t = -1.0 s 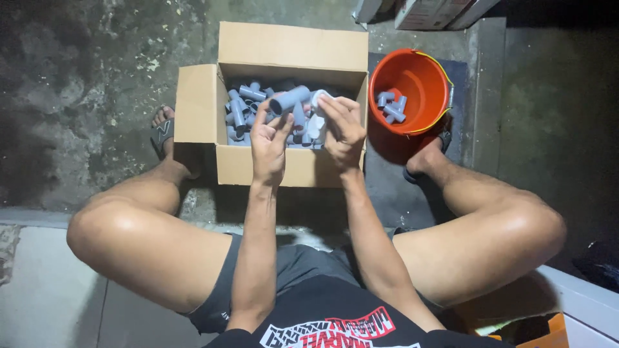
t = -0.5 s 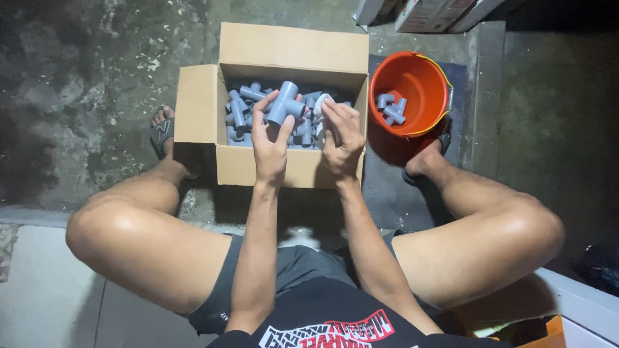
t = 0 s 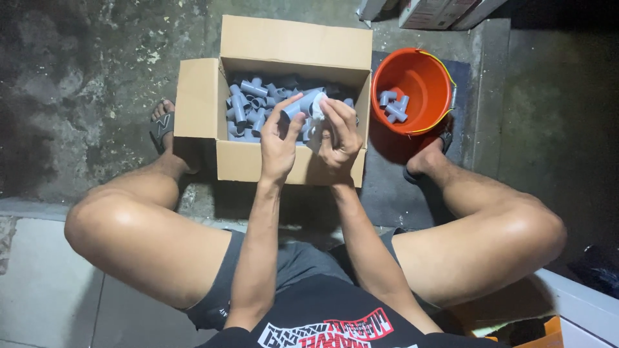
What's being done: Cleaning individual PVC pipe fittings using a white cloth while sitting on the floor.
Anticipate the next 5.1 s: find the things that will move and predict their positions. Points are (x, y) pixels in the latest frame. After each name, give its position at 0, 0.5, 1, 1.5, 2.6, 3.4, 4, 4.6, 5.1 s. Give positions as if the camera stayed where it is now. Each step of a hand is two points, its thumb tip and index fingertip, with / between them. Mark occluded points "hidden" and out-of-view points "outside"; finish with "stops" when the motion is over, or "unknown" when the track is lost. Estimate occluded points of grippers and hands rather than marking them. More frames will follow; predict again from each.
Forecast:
grey PVC tee fitting: (304, 104) (291, 99) (287, 101) (303, 106) (294, 99) (312, 104) (311, 116) (305, 113) (285, 109)
white cloth: (317, 116) (312, 133) (309, 127) (315, 136) (312, 154) (322, 135) (328, 112) (321, 128) (307, 134)
left hand: (303, 114)/(299, 94) (296, 117)/(281, 88) (299, 116)/(278, 95) (310, 117)/(299, 100) (289, 113)/(285, 86) (302, 114)/(300, 95) (306, 121)/(293, 95) (313, 117)/(298, 102) (297, 113)/(281, 110)
right hand: (323, 120)/(317, 103) (314, 118)/(311, 104) (302, 120)/(304, 106) (318, 118)/(320, 114) (323, 121)/(318, 113) (328, 120)/(329, 106) (336, 117)/(333, 101) (324, 117)/(317, 99) (305, 128)/(298, 111)

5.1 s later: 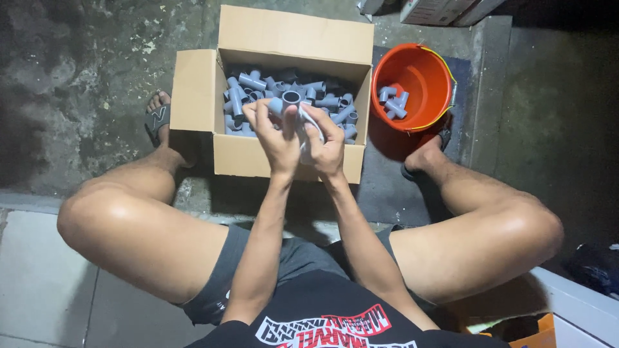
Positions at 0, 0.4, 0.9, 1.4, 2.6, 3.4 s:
grey PVC tee fitting: (286, 104) (301, 92) (290, 93) (306, 106) (294, 98) (286, 90)
white cloth: (308, 130) (316, 117) (312, 112) (324, 135) (325, 128) (307, 123)
left hand: (298, 109)/(282, 106) (315, 110)/(299, 90) (294, 110)/(291, 96) (307, 117)/(303, 99) (295, 122)/(274, 84) (293, 106)/(280, 86)
right hand: (306, 124)/(299, 107) (320, 118)/(317, 99) (316, 122)/(311, 107) (324, 119)/(318, 104) (328, 119)/(322, 105) (309, 116)/(304, 97)

